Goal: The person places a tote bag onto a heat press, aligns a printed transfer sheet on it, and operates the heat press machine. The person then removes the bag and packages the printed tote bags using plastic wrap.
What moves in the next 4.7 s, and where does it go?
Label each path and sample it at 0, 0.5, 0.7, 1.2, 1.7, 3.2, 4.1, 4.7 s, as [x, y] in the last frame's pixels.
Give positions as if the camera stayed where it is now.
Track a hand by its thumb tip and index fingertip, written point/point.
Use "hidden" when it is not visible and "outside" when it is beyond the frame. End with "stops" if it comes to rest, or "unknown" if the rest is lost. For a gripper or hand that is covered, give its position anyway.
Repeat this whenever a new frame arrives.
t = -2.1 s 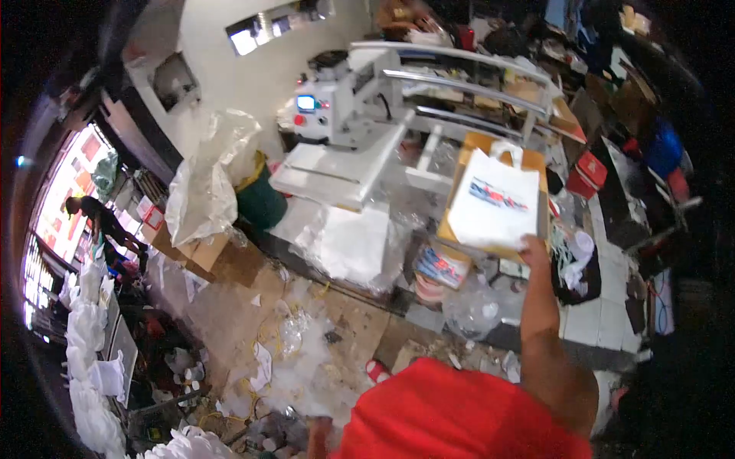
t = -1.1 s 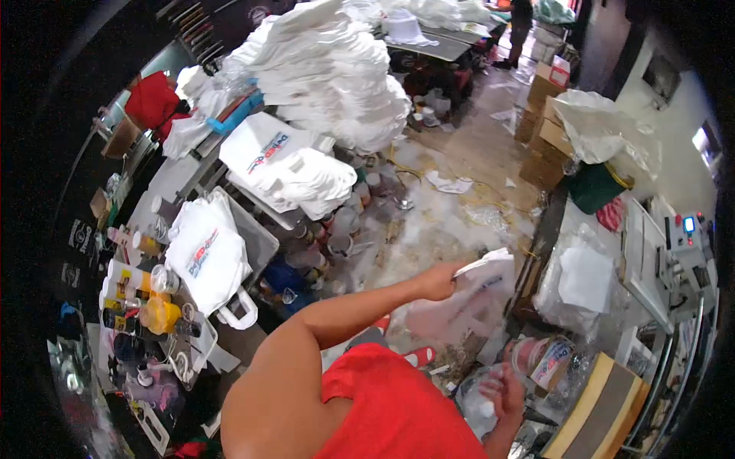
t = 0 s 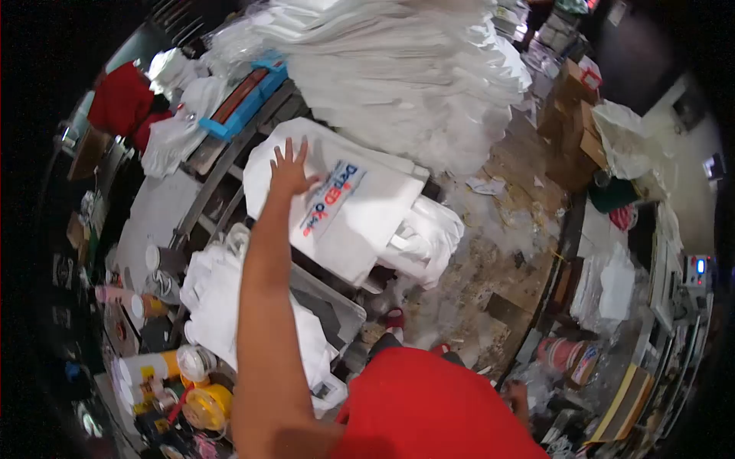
white tote bag with printed logo: [339, 204] [359, 177] stops
plain white tote bag: [617, 285] [617, 285] [617, 285] [617, 285] [616, 296] [623, 290] [613, 288] [579, 254]
left hand: [314, 174]/[301, 136] [447, 277]/[444, 252] [476, 302]/[479, 282] [478, 318]/[470, 308] [464, 344]/[462, 334] [613, 277]/[619, 274] [608, 287]/[605, 278] [582, 181]/[576, 184]
right hand: [506, 378]/[506, 379] [495, 408]/[491, 414] [494, 399]/[493, 405] [570, 351]/[568, 353] [610, 313]/[605, 320] [606, 307]/[602, 296] [636, 260]/[629, 262] [631, 276]/[629, 263]

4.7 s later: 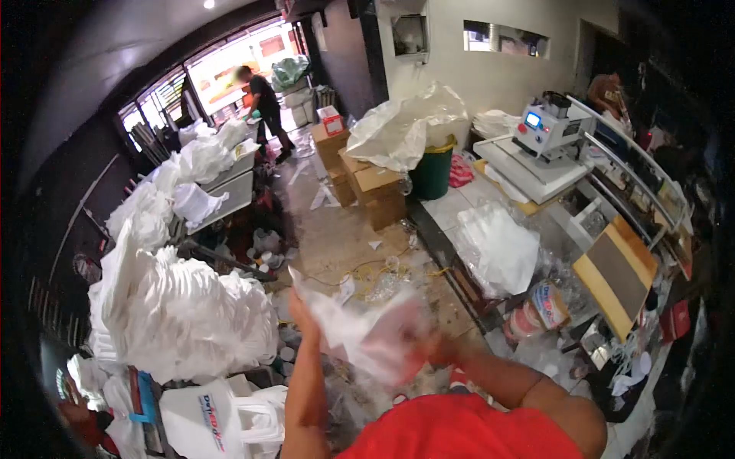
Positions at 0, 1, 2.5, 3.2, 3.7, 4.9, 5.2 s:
plain white tote bag: [365, 333] [402, 268] [380, 335] [442, 279] [415, 275] [424, 296] [376, 318]
left hand: [308, 285]/[313, 287] [324, 251]/[331, 266] [339, 299]/[337, 302] [372, 300]/[373, 312] [329, 271]/[332, 283] [369, 278]/[367, 289] [308, 254]/[311, 265]
right hand: [390, 324]/[397, 299] [474, 221]/[467, 223] [411, 364]/[412, 346] [499, 254]/[500, 250] [498, 244]/[510, 231] [473, 247]/[473, 242] [428, 296]/[426, 280]

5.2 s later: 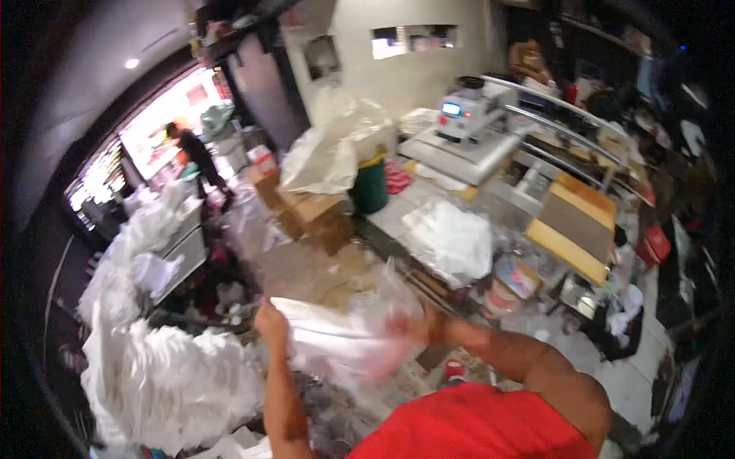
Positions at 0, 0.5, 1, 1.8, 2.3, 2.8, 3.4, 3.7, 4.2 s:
plain white tote bag: [345, 340] [409, 278] [470, 317] [593, 197] [575, 230] [580, 227] [584, 208] [578, 222] [580, 222]
left hand: [264, 296]/[271, 306] [381, 256]/[365, 229] [450, 273]/[447, 259] [561, 174]/[560, 163] [565, 214]/[560, 202] [560, 203]/[562, 196] [588, 200]/[596, 191] [574, 218]/[573, 204] [574, 219]/[573, 207]
right hand: [382, 305]/[377, 291] [439, 181]/[427, 195] [531, 289]/[514, 293] [623, 214]/[627, 200] [599, 237]/[604, 229] [603, 235]/[605, 230] [599, 228]/[598, 227] [598, 235]/[603, 234] [602, 233]/[610, 233]

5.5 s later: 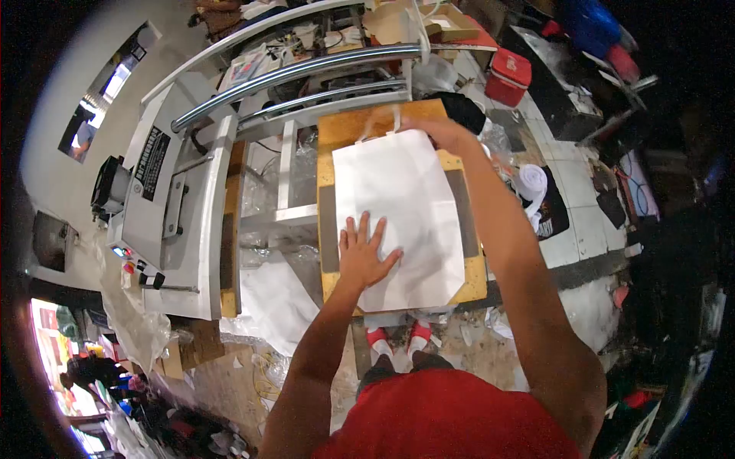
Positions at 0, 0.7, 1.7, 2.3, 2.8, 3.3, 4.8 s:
plain white tote bag: [399, 218] [404, 239] [397, 224] stops
left hand: [398, 249]/[382, 216] [393, 251]/[375, 223] [394, 246]/[378, 213] [391, 253]/[370, 220] [394, 239]/[370, 209] [394, 243]/[376, 214] [352, 286]/[371, 219]
right hand: [406, 116]/[406, 127] [396, 194]/[386, 189] [409, 245]/[411, 209] [418, 250]/[422, 215] [415, 243]/[422, 208] [417, 237]/[425, 209] [444, 268]/[428, 210]

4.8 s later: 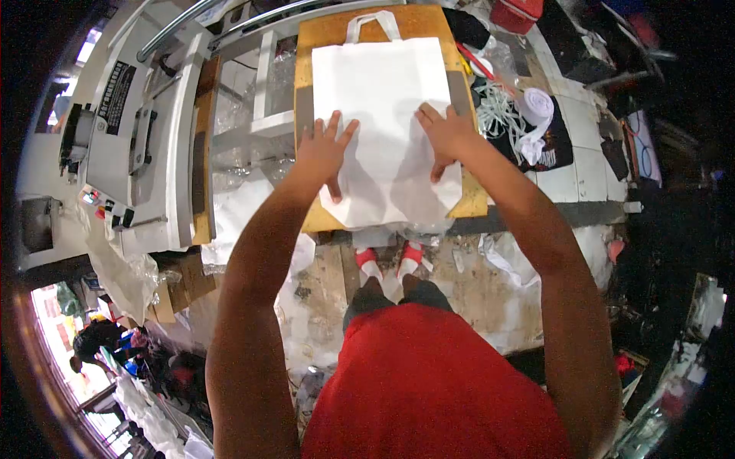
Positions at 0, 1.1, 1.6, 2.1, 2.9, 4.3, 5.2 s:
clear logo transfer sheet: hidden [327, 204] [312, 205] [293, 206] [379, 66] [373, 110] [372, 112]
left hand: [332, 194]/[353, 117] [333, 236]/[331, 231] [332, 182]/[329, 181] [289, 204]/[287, 201] [342, 57]/[338, 46] [358, 144]/[348, 114] [358, 144]/[345, 117]
right hand: [439, 175]/[421, 109] [384, 166]/[361, 117] [384, 163]/[368, 113] [389, 163]/[371, 115] [386, 177]/[377, 117] [394, 168]/[406, 104] [398, 160]/[410, 108]

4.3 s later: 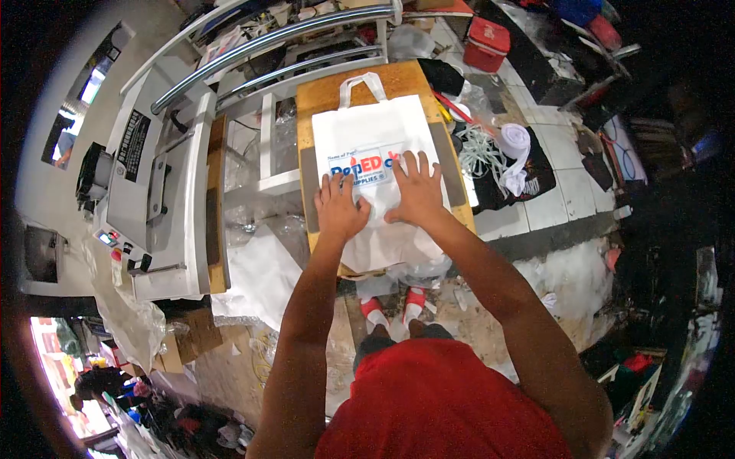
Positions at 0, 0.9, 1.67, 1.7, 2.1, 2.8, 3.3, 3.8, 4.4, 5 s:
clear logo transfer sheet: [370, 166] [369, 168] [369, 168] [368, 168] [372, 167] [362, 172] [367, 171] [369, 171] [368, 173] [418, 164]
white sliding heat press head with control panel: [147, 184] [147, 184] [147, 184] [147, 184] [147, 184] [147, 184] [147, 184] [150, 184] [189, 165] [285, 138]
left hand: [360, 197]/[349, 171] [360, 197]/[347, 174] [360, 197]/[347, 171] [360, 198]/[348, 171] [360, 197]/[347, 170] [255, 226]/[231, 209] [154, 264]/[138, 252] [157, 261]/[146, 256] [198, 254]/[186, 246] [281, 255]/[270, 236]
right hand: [392, 215]/[397, 159] [395, 208]/[401, 162] [394, 207]/[403, 160] [394, 207]/[403, 160] [395, 206]/[403, 161] [391, 210]/[393, 162] [393, 208]/[400, 161] [395, 207]/[403, 161] [395, 208]/[406, 157] [316, 274]/[301, 242]

